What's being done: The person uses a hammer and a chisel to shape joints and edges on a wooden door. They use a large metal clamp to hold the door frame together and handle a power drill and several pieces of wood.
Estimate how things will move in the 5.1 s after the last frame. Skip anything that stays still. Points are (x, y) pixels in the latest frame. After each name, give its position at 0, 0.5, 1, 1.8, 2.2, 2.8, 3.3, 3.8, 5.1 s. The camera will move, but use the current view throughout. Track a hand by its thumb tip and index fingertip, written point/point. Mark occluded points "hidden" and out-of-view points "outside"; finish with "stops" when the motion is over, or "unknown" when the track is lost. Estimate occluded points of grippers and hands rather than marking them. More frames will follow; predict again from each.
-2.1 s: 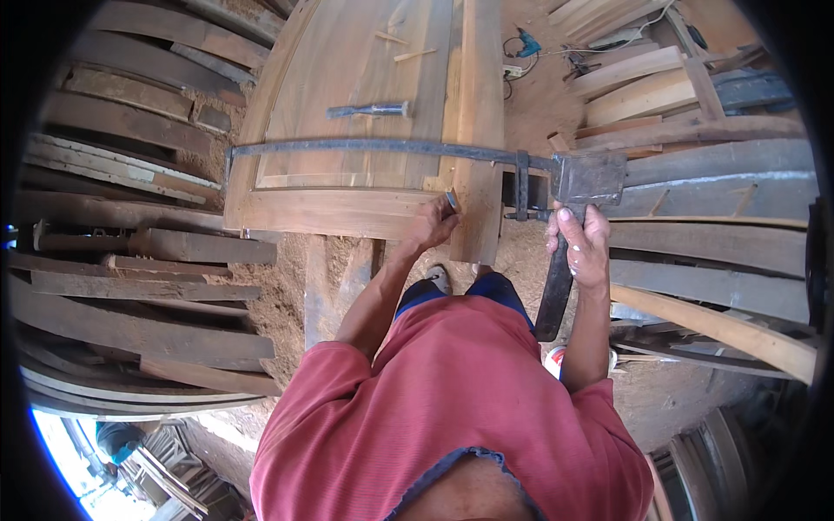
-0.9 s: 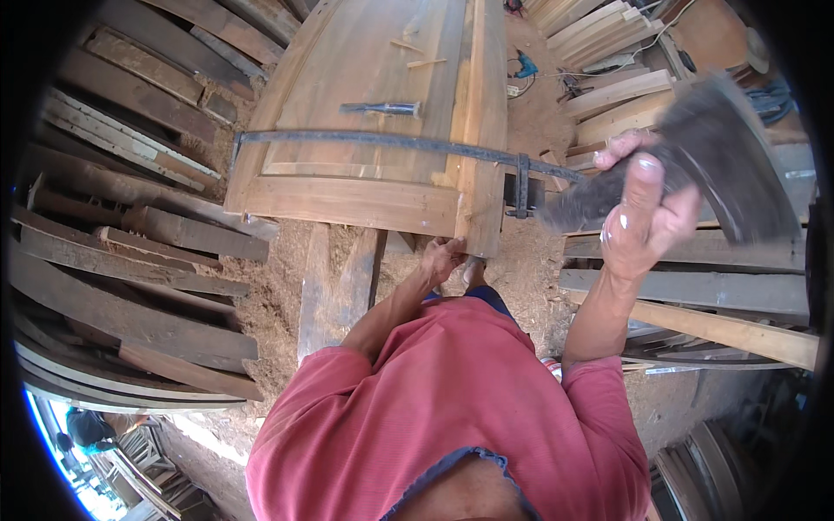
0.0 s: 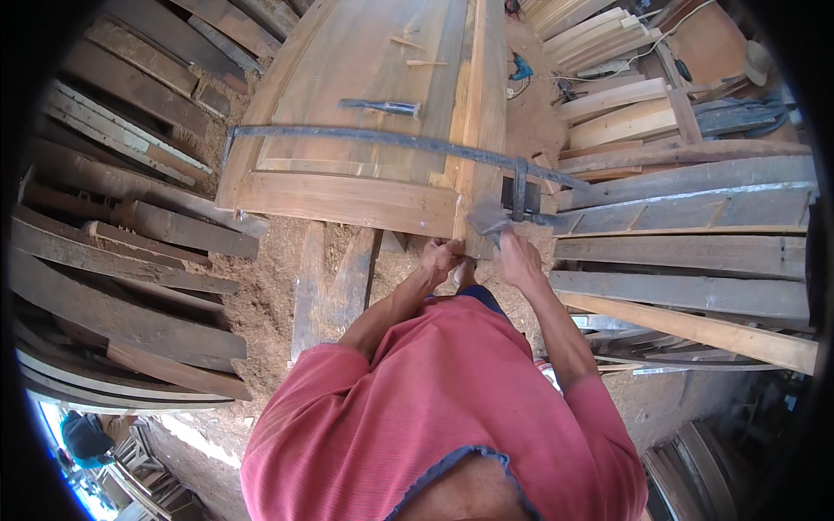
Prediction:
axe-shaped hammer with dark handle: (496, 231) (525, 234) (490, 221) (565, 250) (631, 238) (693, 314) (606, 236) (593, 230) (573, 205)
chisel with worn handle end: (379, 106) (379, 106) (379, 106) (411, 95) (535, 171) (529, 194) (522, 197) (524, 207) (416, 174)
left hand: (460, 240)/(456, 234) (462, 240)/(459, 236) (463, 246)/(461, 249) (424, 98)/(428, 87) (546, 177)/(546, 172) (540, 203)/(541, 197) (532, 211)/(532, 203) (527, 222)/(534, 207) (410, 153)/(404, 153)
right hand: (501, 251)/(507, 234) (498, 228)/(502, 221) (492, 241)/(501, 227) (546, 253)/(550, 258) (612, 224)/(615, 224) (712, 294)/(702, 292) (588, 227)/(588, 227) (581, 229)/(579, 224) (551, 205)/(554, 206)

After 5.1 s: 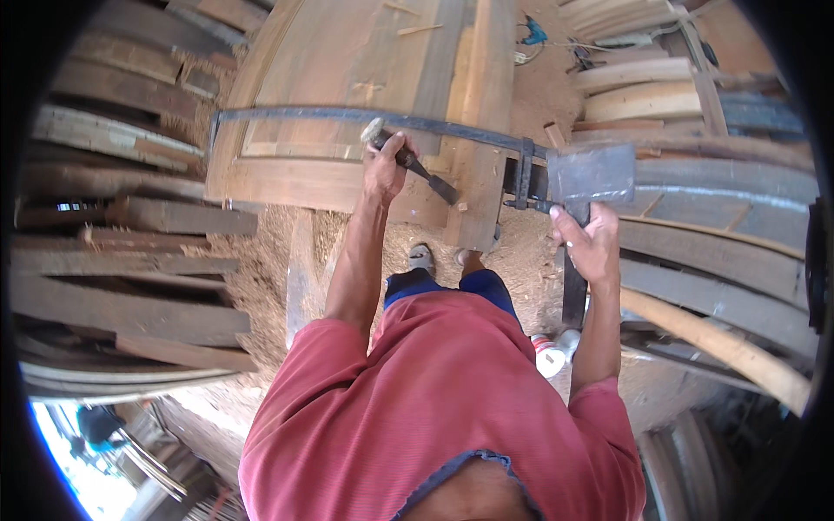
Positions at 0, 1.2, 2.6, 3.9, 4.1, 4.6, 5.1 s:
axe-shaped hammer with dark handle: (582, 211) (259, 137) (355, 114) (483, 204) (475, 205) (480, 206) (470, 193)
chisel with worn handle end: (409, 160) (401, 190) (402, 187) (384, 94) (391, 81) (398, 76) (398, 76)
tapered wooden peg: (421, 30) (421, 30) (421, 30) (421, 30) (421, 30) (422, 36) (262, 120)
left hand: (403, 135)/(397, 134) (398, 165)/(396, 172) (398, 162)/(393, 166) (411, 112)/(422, 101) (414, 93)/(426, 83) (420, 55)/(423, 48) (289, 119)/(286, 114)
right hand: (557, 209)/(560, 210) (282, 156)/(274, 142) (359, 132)/(358, 110) (478, 221)/(487, 212) (474, 226)/(486, 226) (473, 224)/(481, 225) (454, 203)/(462, 207)

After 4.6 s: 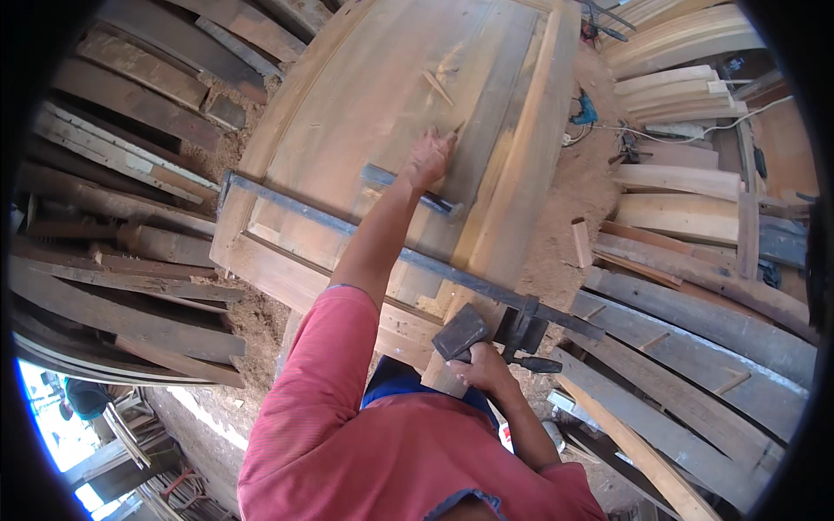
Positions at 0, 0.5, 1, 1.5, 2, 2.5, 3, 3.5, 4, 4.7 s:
axe-shaped hammer with dark handle: (465, 345) (453, 345) (296, 317) (269, 295) (167, 237) (147, 219) (235, 223) (237, 229) (211, 228) (323, 288)
tapered wooden peg: (450, 133) (269, 227) (212, 239) (216, 239) (226, 240) stops
left hand: (444, 151)/(450, 141) (287, 220)/(285, 211) (221, 233)/(220, 234) (229, 237)/(227, 233) (231, 253)/(239, 261) (250, 254)/(257, 264) (254, 257)/(262, 259) (249, 251)/(257, 250) (253, 250)/(262, 256) (234, 244)/(216, 235)
right hand: (452, 365)/(461, 362) (435, 350)/(443, 354) (286, 340)/(300, 330) (259, 316)/(272, 305) (163, 257)/(167, 243) (150, 238)/(156, 225) (238, 243)/(245, 230) (243, 246)/(251, 228) (202, 246)/(210, 233) (318, 308)/(331, 303)

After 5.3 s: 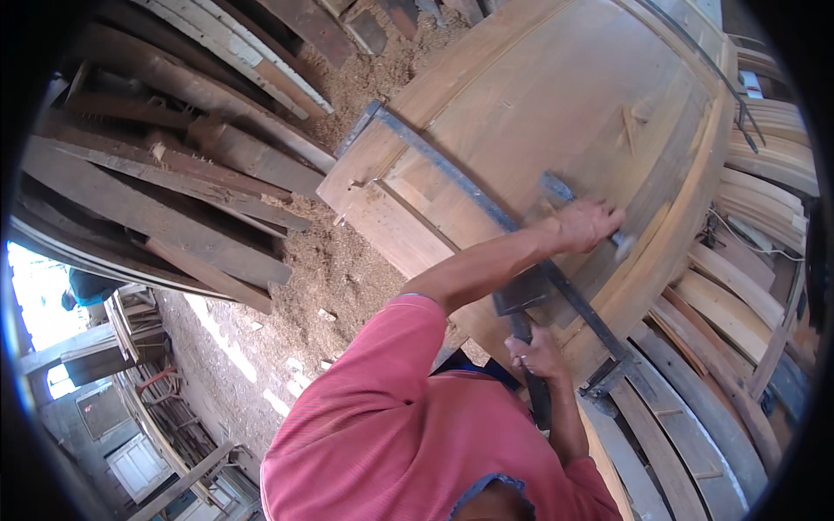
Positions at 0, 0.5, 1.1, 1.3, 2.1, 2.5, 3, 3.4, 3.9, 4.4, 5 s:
axe-shaped hammer with dark handle: (524, 323) (630, 267) (653, 289) (612, 248) (548, 230) (602, 250) (490, 227) (407, 178) (137, 221) (223, 194) (188, 212)
chisel with worn handle end: (586, 214) (369, 154) (371, 147) (371, 144) (417, 187) (415, 183) (401, 179) (295, 178) (299, 197) (305, 197) (308, 196)
left hand: (597, 232)/(608, 221) (404, 132)/(398, 128) (404, 129)/(396, 127) (404, 131)/(397, 128) (459, 197)/(469, 182) (452, 193)/(463, 176) (438, 180)/(444, 163) (278, 159)/(277, 160) (294, 182)/(290, 186) (301, 181)/(300, 187) (302, 180)/(301, 186)
right hand: (509, 340)/(516, 342) (598, 264)/(605, 241) (690, 285)/(690, 250) (627, 214)/(625, 188) (520, 235)/(527, 231) (589, 228)/(592, 224) (466, 238)/(475, 239) (382, 198)/(393, 190) (146, 202)/(148, 188) (232, 191)/(232, 182) (208, 198)/(206, 190)

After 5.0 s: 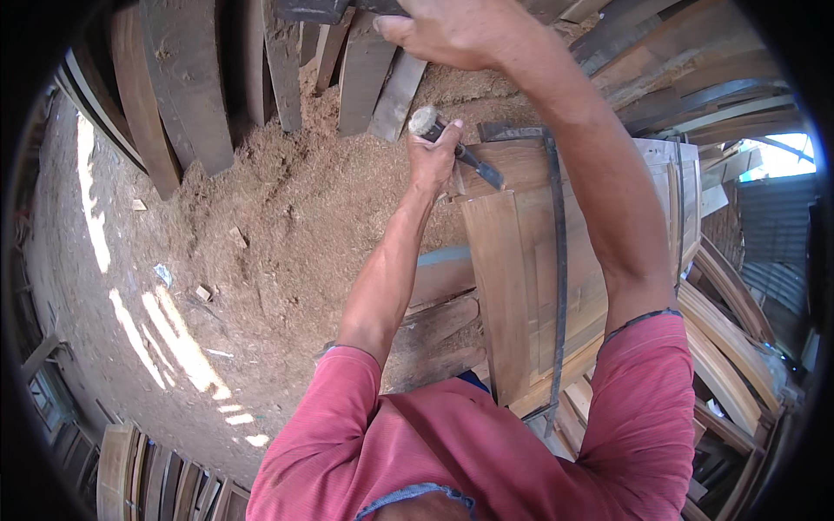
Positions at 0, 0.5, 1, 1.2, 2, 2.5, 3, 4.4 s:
axe-shaped hammer with dark handle: (358, 7) (558, 173) (543, 196) (519, 203) (525, 310) (525, 310) (523, 307) (651, 266)
chisel with worn handle end: (456, 148) (466, 236) (471, 236) (514, 261) (598, 288) (599, 305) stops
tapered wooden peg: (631, 269) (631, 269) (631, 269) (631, 269) (631, 269) (622, 270) (552, 251) (507, 179)
left hand: (457, 123)/(448, 127) (474, 201)/(462, 195) (486, 211)/(470, 193) (516, 250)/(522, 227) (541, 275)/(561, 244) (492, 240)/(492, 204) (548, 264)/(539, 253) (434, 170)/(422, 165)
right hand: (409, 33)/(407, 18) (546, 194)/(556, 177) (521, 212)/(535, 206) (509, 227)/(518, 218) (578, 305)/(581, 297) (608, 281)/(615, 280) (567, 285)/(566, 282) (602, 242)/(616, 231)

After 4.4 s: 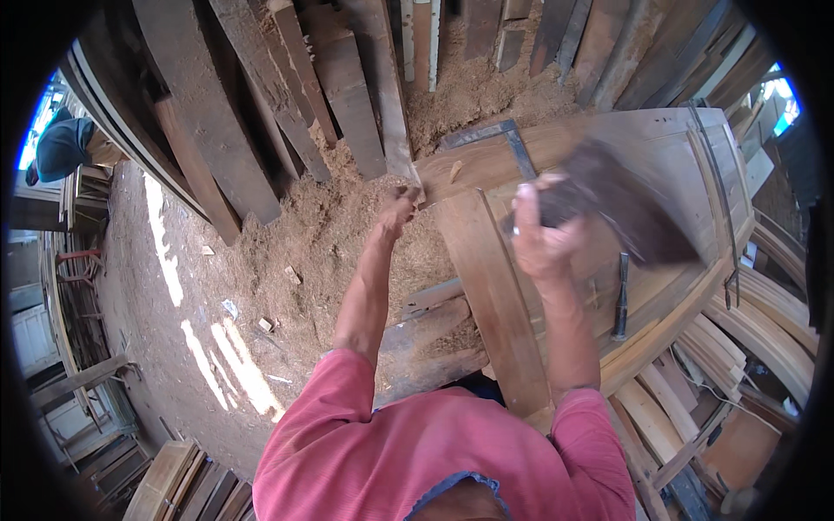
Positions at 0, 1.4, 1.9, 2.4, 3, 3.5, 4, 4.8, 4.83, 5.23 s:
axe-shaped hammer with dark handle: (599, 208) (493, 192) (542, 176) (509, 183) (537, 356) (525, 396) (646, 320) (685, 356) (682, 351) (567, 208)
chisel with worn handle end: (622, 296) (622, 296) (622, 296) (622, 296) (622, 296) (613, 288) (558, 177) (495, 159) (496, 159) (492, 165)
left hand: (408, 188)/(403, 187) (436, 203)/(434, 206) (437, 201)/(434, 204) (438, 203)/(435, 208) (508, 223)/(500, 191) (608, 310)/(615, 312) (588, 195)/(586, 179) (529, 165)/(525, 161) (530, 167)/(527, 163) (519, 180)/(522, 171)
right hand: (515, 196)/(532, 181) (489, 227)/(502, 223) (501, 191)/(513, 186) (488, 212)/(499, 209) (510, 342)/(518, 333) (521, 360)/(533, 354) (626, 329)/(632, 314) (713, 349)/(714, 335) (711, 338)/(711, 325) (554, 232)/(564, 234)

